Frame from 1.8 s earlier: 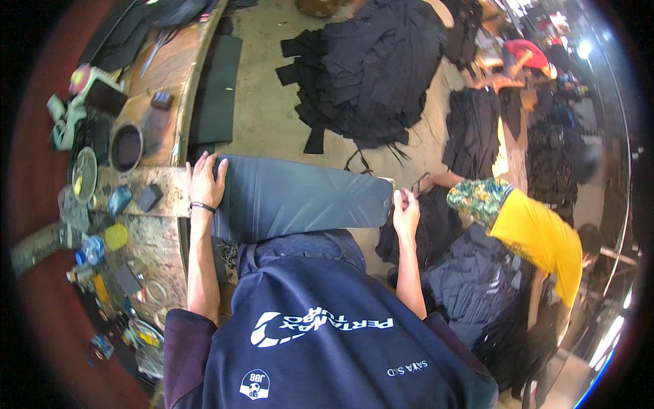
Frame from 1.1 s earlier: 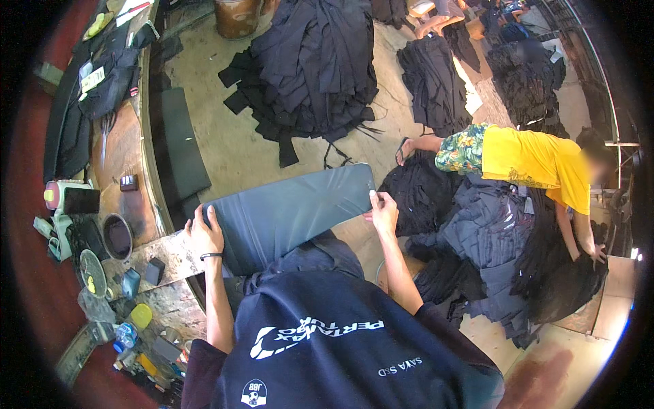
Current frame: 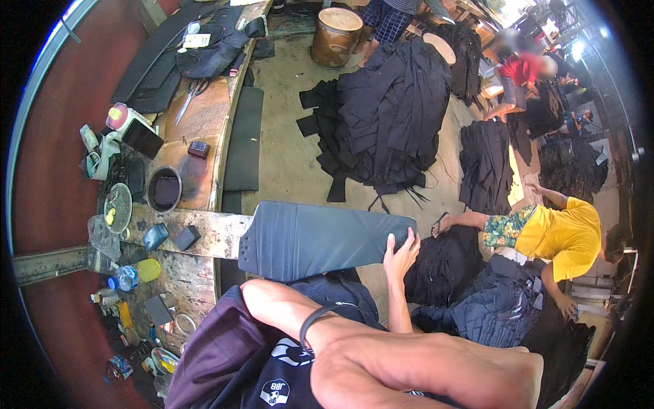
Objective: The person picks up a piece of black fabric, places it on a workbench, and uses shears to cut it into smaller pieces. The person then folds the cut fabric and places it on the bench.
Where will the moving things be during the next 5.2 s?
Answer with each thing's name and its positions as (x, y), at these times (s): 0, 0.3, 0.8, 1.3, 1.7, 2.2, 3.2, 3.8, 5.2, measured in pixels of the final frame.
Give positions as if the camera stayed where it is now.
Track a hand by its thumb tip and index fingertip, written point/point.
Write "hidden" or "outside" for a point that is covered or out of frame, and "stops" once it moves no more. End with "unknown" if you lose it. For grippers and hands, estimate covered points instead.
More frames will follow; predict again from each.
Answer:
right hand: (392, 236)/(412, 228) (391, 236)/(412, 228) (389, 237)/(409, 227) (393, 250)/(406, 230) (398, 253)/(404, 235) (401, 236)/(411, 215) (304, 208)/(305, 194) (291, 204)/(287, 192) (293, 201)/(292, 191)

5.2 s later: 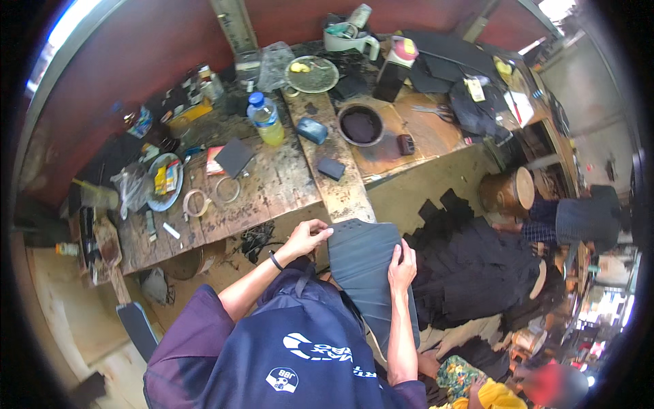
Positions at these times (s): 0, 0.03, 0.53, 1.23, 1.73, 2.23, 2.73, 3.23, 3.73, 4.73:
large plastic bottle of dark brown liquid: (146, 127) (146, 127) (146, 127) (93, 113) (250, 171) (412, 181) (399, 174) (391, 168) (402, 167) (399, 163)
blue bottle cap: (116, 106) (116, 106) (116, 106) (68, 104) (209, 127) (418, 146) (395, 139) (374, 131) (349, 125) (326, 128)
left hand: (331, 228)/(327, 228) (329, 228)/(326, 227) (129, 125)/(121, 126) (80, 105)/(84, 95) (223, 156)/(247, 122) (405, 155)/(424, 135) (394, 146)/(392, 133) (378, 124)/(364, 132) (343, 116)/(350, 130) (319, 121)/(329, 133)
right hand: (398, 246)/(404, 239) (399, 247)/(405, 240) (389, 234)/(400, 223) (294, 202)/(305, 183) (234, 213)/(290, 139) (397, 198)/(435, 164) (394, 193)/(420, 161) (390, 188)/(413, 156) (392, 186)/(419, 157) (389, 183)/(412, 152)

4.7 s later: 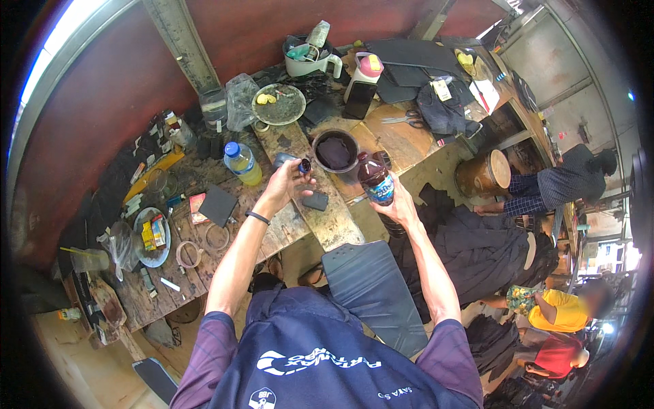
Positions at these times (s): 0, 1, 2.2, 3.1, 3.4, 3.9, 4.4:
large plastic bottle of dark brown liquid: (377, 181) (372, 181) (368, 182) (371, 194) (373, 198) (378, 207) (391, 230)
blue bottle cap: (304, 166) (297, 170) (334, 160) (362, 176) (366, 178) (376, 187) (398, 196)
left hand: (295, 159)/(307, 167) (291, 164)/(306, 169) (336, 157)/(334, 165) (356, 174)/(341, 171) (363, 170)/(342, 172) (361, 189)/(349, 177) (362, 204)/(353, 191)
right hand: (372, 204)/(389, 170) (376, 205)/(384, 168) (370, 204)/(382, 167) (371, 215)/(385, 180) (373, 218)/(388, 184) (377, 228)/(388, 190) (386, 256)/(393, 202)

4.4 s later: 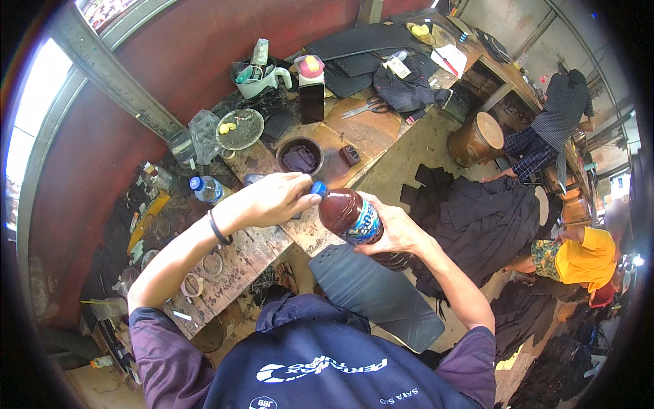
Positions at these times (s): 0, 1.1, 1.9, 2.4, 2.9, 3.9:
large plastic bottle of dark brown liquid: (358, 223) (168, 208) (148, 203) (152, 209) stops
blue bottle cap: (319, 189) (105, 182) (119, 196) stops
dark brown stained sponge block: (349, 155) (349, 155) (349, 155) (349, 155) (349, 155) (363, 176)
left hand: (314, 204)/(306, 194) (211, 275)/(214, 281) (216, 285)/(220, 283) (342, 285)/(354, 284) (287, 216)/(288, 191) (365, 181)/(351, 164)
right hand: (360, 250)/(355, 194) (177, 245)/(178, 179) (155, 224)/(161, 178) (355, 264)/(361, 248) (395, 282)/(406, 272) (374, 175)/(378, 165)

